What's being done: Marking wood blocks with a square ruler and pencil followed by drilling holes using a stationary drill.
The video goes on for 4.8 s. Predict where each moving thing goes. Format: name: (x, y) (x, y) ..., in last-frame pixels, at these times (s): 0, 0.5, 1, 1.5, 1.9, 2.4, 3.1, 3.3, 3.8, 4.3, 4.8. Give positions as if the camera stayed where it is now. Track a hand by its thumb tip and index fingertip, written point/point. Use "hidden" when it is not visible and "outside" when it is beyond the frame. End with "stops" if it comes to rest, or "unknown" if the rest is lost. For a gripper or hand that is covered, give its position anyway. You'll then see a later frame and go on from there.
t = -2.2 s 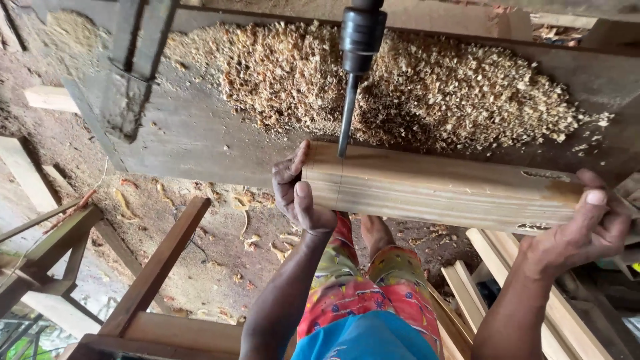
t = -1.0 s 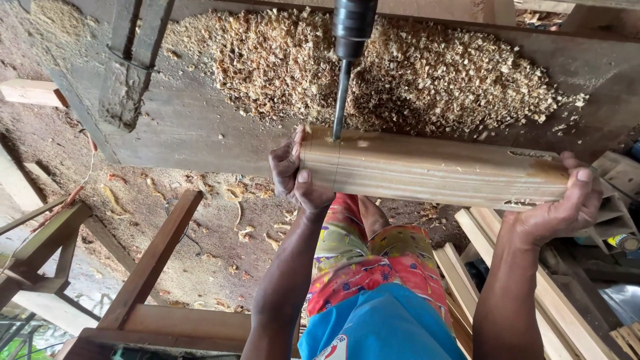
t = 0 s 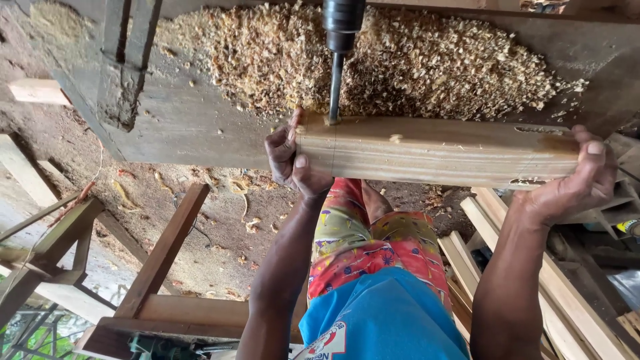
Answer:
long wooden block with slots: (436, 151) (436, 149) (433, 154) (431, 168) (430, 167) (431, 165) (432, 161) (431, 159) (430, 158) (430, 159) (435, 159)
left hand: (302, 158)/(300, 156) (298, 157)/(295, 139) (304, 160)/(294, 130) (308, 181)/(300, 164) (306, 178)/(301, 165) (303, 174)/(299, 153) (304, 172)/(303, 149) (305, 171)/(303, 149) (304, 168)/(303, 145) stops
right hand: (593, 148)/(580, 146) (600, 140)/(589, 137) (594, 147)/(580, 149) (581, 164)/(569, 167) (580, 169)/(568, 160) (585, 163)/(573, 165) (584, 163)/(571, 161) (585, 161)/(574, 158) (586, 161)/(581, 156) stops

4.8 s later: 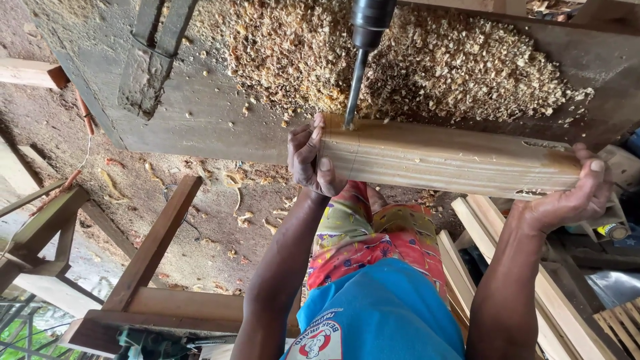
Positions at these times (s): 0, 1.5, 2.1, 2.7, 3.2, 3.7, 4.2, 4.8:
long wooden block with slots: (450, 158) (462, 151) (447, 165) (448, 167) (449, 165) (448, 163) (452, 162) (456, 160)
left hand: (324, 160)/(321, 135) (329, 155)/(324, 128) (328, 169)/(318, 147) (319, 169)/(320, 157) (319, 169)/(323, 156) (319, 166)/(324, 152) stops
right hand: (596, 167)/(591, 160) (616, 149)/(604, 146) (590, 164)/(575, 168) (591, 175)/(581, 174) (592, 173)/(587, 166) (588, 171)/(579, 170) (592, 170)/(588, 170) (600, 168)/(589, 161)

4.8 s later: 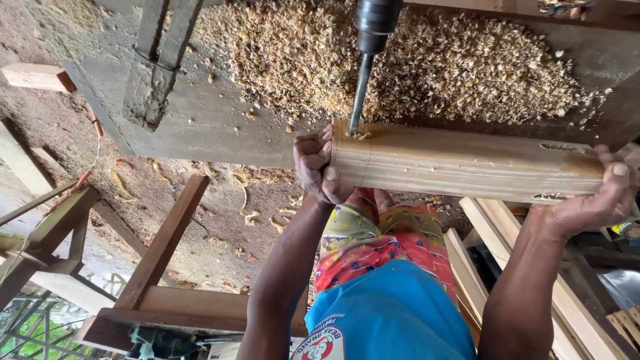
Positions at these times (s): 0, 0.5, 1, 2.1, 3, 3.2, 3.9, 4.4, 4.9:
long wooden block with slots: (465, 163) (467, 163) (470, 162) (475, 153) (466, 168) (463, 171) (463, 169) (467, 167) (470, 164)
left hand: (328, 168)/(332, 157) (328, 171)/(332, 157) (330, 168)/(333, 155) (334, 157)/(334, 147) (337, 174)/(332, 151) (340, 180)/(334, 162) (335, 175)/(333, 161) stops
right hand: (617, 171)/(605, 163) (618, 169)/(608, 163) (622, 168)/(621, 163) (637, 161)/(631, 152) (615, 167)/(606, 165) (610, 180)/(599, 174) (611, 174)/(610, 169) (612, 170)/(613, 165) (623, 172)/(616, 158)

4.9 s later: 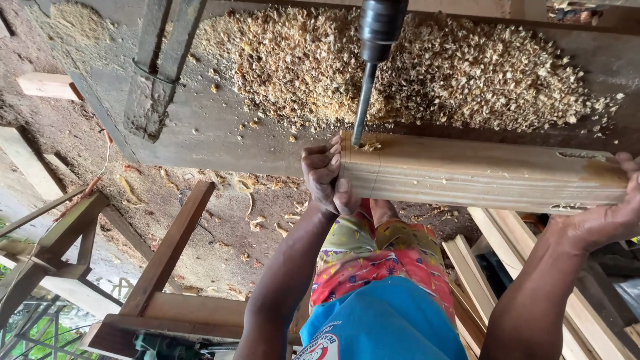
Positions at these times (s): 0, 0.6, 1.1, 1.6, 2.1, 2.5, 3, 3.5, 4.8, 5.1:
long wooden block with slots: (480, 172) (485, 170) (485, 170) (483, 170) (473, 171) (467, 172) (467, 171) (473, 168) (480, 180) (474, 182)

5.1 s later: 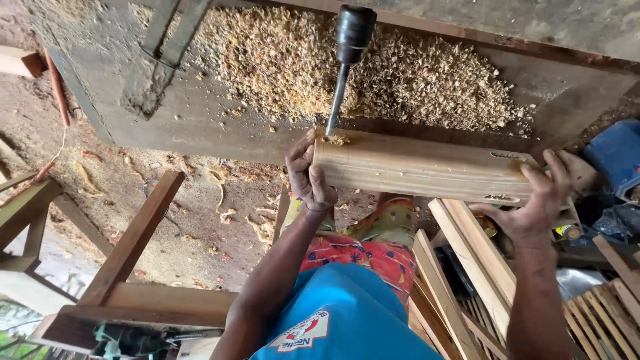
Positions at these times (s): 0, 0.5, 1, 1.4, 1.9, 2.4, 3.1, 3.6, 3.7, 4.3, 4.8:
long wooden block with slots: (426, 167) (417, 165) (418, 163) (415, 158) (410, 155) (408, 154) (409, 153) (407, 157) (405, 154) (404, 155) (396, 155)
left hand: (313, 168)/(313, 151) (313, 161)/(316, 143) (311, 158)/(316, 146) (309, 159)/(314, 145) (304, 154)/(309, 140) (302, 153)/(310, 155) (300, 151)/(303, 154) (295, 152)/(302, 137) (297, 150)/(303, 136) (299, 154)/(299, 147) (294, 150)/(298, 154)
right hand: (474, 204)/(526, 166) (473, 206)/(486, 174) (471, 201)/(488, 170) (473, 199)/(485, 166) (470, 195)/(486, 162) (467, 193)/(481, 164) (458, 196)/(480, 165) (466, 199)/(471, 172) (466, 199)/(472, 172) (455, 199)/(478, 169) (451, 198)/(471, 167)

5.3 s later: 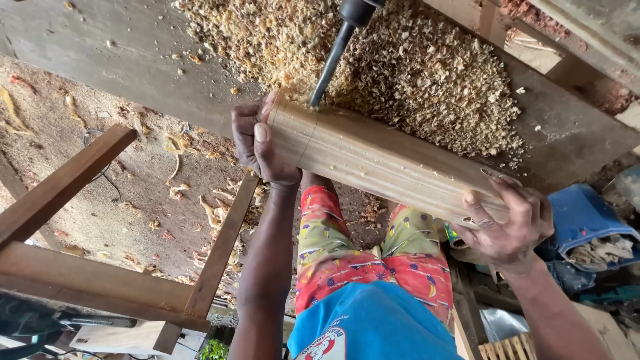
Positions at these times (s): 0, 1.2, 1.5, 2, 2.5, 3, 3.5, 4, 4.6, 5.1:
long wooden block with slots: (382, 161) (391, 167) (394, 169) (399, 173) (400, 170) (395, 171) (394, 163) (384, 162) (393, 163) (399, 166)
left hand: (263, 130)/(270, 133) (273, 135)/(277, 139) (274, 137)/(276, 142) (279, 140)/(284, 144) (280, 132)/(288, 135) (278, 138)/(286, 135) (272, 136)/(277, 140) (253, 132)/(264, 131) (270, 133)/(274, 134) (277, 137)/(283, 137)
right hand: (446, 221)/(470, 192) (447, 223)/(473, 196) (449, 224)/(475, 198) (453, 225)/(473, 200) (454, 224)/(479, 196) (458, 228)/(478, 198) (454, 225)/(479, 195) (435, 207)/(469, 182) (441, 215)/(458, 191) (453, 216)/(467, 196)

